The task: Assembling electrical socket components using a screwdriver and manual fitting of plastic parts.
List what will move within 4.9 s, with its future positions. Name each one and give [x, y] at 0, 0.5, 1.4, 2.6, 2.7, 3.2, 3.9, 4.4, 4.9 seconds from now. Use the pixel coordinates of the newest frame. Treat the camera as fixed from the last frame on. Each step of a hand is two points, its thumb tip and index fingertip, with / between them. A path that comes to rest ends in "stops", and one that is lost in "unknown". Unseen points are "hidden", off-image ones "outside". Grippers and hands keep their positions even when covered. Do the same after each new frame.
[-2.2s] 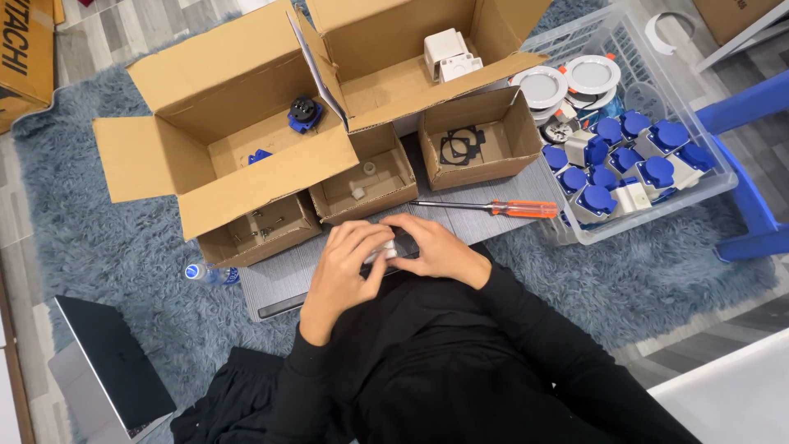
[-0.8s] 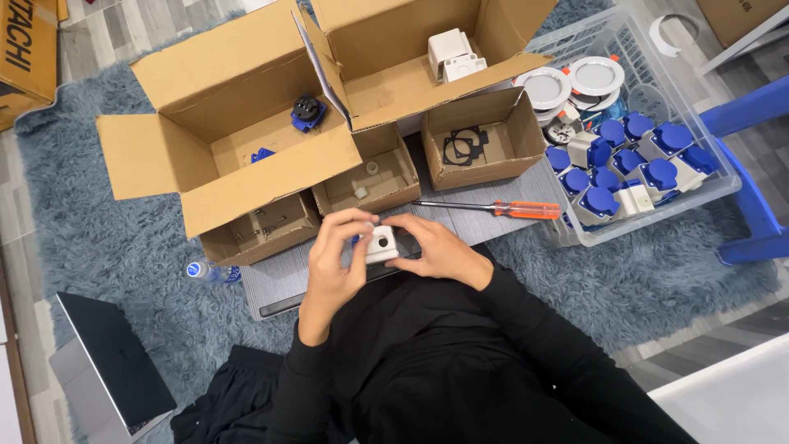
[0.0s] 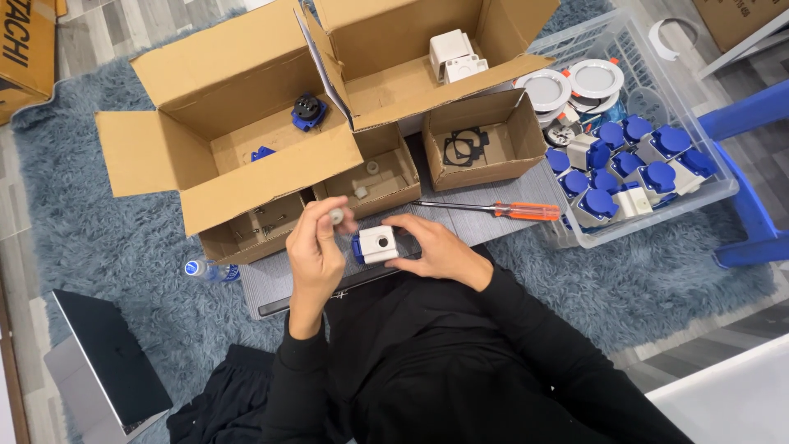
white socket housing with blue lid: [375, 244] [375, 245] [376, 244] [379, 244] [369, 249] [357, 248] [379, 238] stops
orange-handled screwdriver: [498, 210] [498, 210] [498, 210] [498, 210] [498, 210] [498, 209] [495, 221] [490, 225] [486, 228]
left hand: [326, 213]/[351, 201] [354, 211]/[340, 211] [367, 211]/[350, 216] [374, 256]/[393, 251] [361, 262]/[385, 243] [352, 274]/[358, 233] [404, 250]/[373, 225] [394, 249]/[371, 223] [394, 250]/[372, 223]
right hand: [392, 264]/[386, 222] [390, 264]/[386, 224] [390, 265]/[385, 223] [403, 266]/[398, 222] [426, 255]/[423, 220] [519, 220]/[521, 199] [535, 218]/[537, 205] [528, 218]/[531, 207] [518, 220]/[515, 212]

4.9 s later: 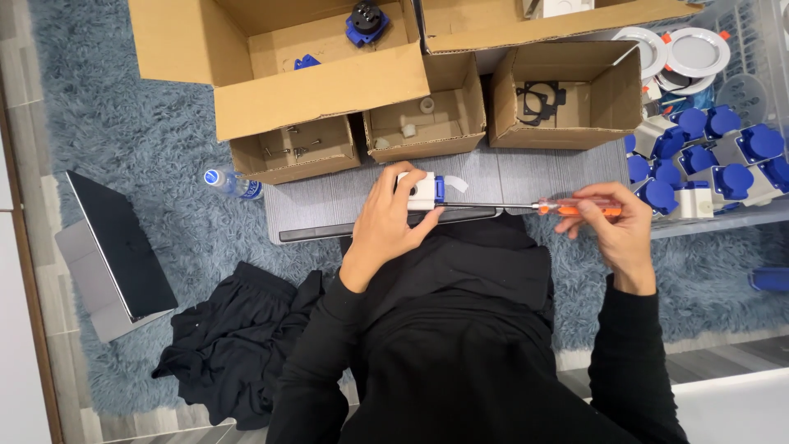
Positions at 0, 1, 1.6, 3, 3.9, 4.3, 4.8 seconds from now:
right hand: [580, 205]/[579, 196] [574, 216]/[577, 202] [574, 212]/[574, 200] [574, 219]/[578, 203] stops

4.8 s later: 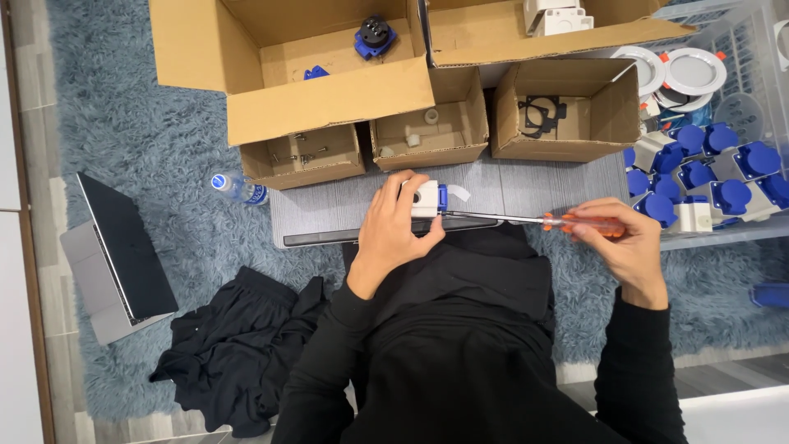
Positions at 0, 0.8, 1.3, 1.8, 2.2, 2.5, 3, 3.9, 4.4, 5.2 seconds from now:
orange-handled screwdriver: [544, 221] [545, 219] [546, 218] [548, 219] [554, 220] [569, 210] [574, 204] [565, 206] [555, 205] [545, 205]
small metal screw: hidden hidden hidden [449, 211] [449, 209] [394, 182] [309, 155] hidden hidden hidden
left hand: [436, 219]/[424, 176] [437, 216]/[423, 174] [437, 214]/[422, 174] [439, 213]/[422, 174] [440, 214]/[444, 203] [384, 185]/[389, 181] [301, 151]/[290, 158] [444, 215]/[430, 178] [446, 218]/[435, 182] [443, 220]/[441, 190]
right hand: [575, 232]/[579, 215] [571, 243]/[581, 210] [574, 239]/[584, 215] [575, 238]/[583, 221] [584, 239]/[596, 221] [603, 233]/[616, 214] [626, 221]/[624, 204] [627, 206]/[628, 195] [614, 207]/[617, 196] [601, 203]/[600, 193]

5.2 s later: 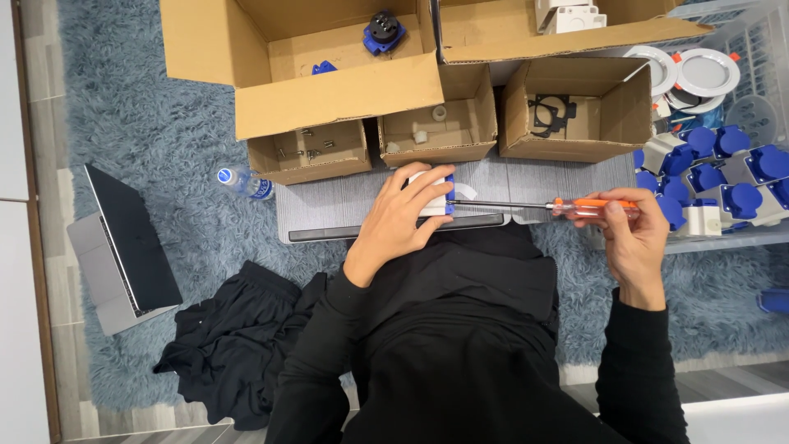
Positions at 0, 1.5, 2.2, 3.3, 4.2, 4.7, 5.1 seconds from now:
right hand: [609, 204]/[609, 195] [587, 211]/[586, 202] [588, 213]/[587, 203] [585, 201]/[577, 198] [575, 225]/[583, 199] [574, 228]/[582, 203] [579, 222]/[583, 207]

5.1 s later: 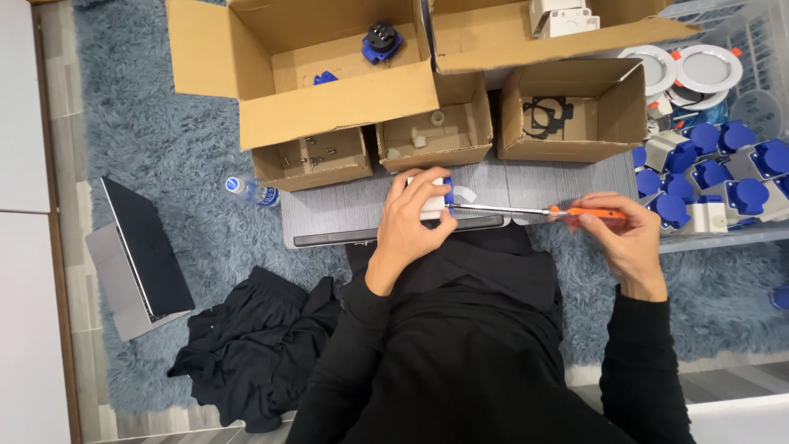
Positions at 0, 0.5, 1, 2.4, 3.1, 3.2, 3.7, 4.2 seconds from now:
orange-handled screwdriver: [549, 212] [550, 212] [549, 211] [551, 209] [561, 203] [564, 200] [562, 194] [558, 196]
small metal screw: hidden hidden [454, 205] [454, 205] [395, 180] [385, 175] hidden hidden
left hand: [446, 211]/[447, 192] [446, 213]/[447, 192] [446, 212]/[447, 193] [446, 209]/[444, 190] [413, 191]/[416, 190] [378, 180]/[380, 178] [369, 177]/[356, 186] [447, 211]/[424, 178]
right hand: [581, 220]/[585, 205] [582, 221]/[589, 199] [582, 220]/[588, 200] [581, 227]/[593, 215] [593, 225]/[610, 212] [596, 223]/[613, 209] [606, 204]/[618, 185] [603, 201]/[615, 187]

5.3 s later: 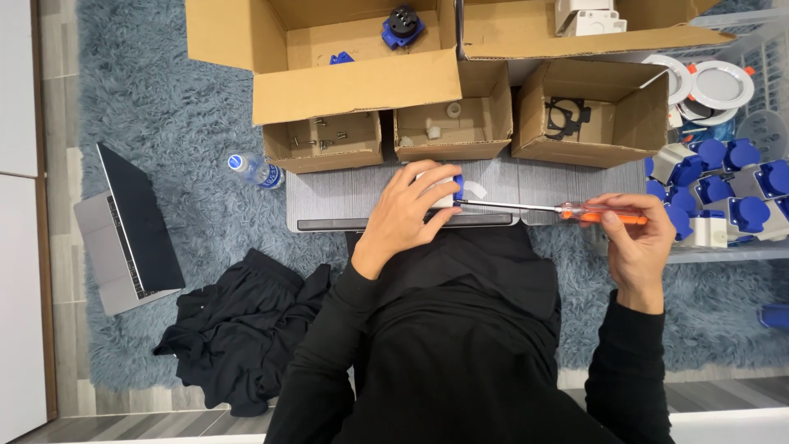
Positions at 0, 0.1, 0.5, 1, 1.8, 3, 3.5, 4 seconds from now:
orange-handled screwdriver: [562, 210] [562, 210] [557, 213] [552, 213] stops
right hand: [603, 216]/[616, 204] [602, 216]/[614, 202] [598, 211]/[593, 211] [579, 233]/[594, 217] [582, 232]/[589, 205] [563, 226]/[580, 201] [569, 227]/[586, 204] [580, 225]/[591, 207]

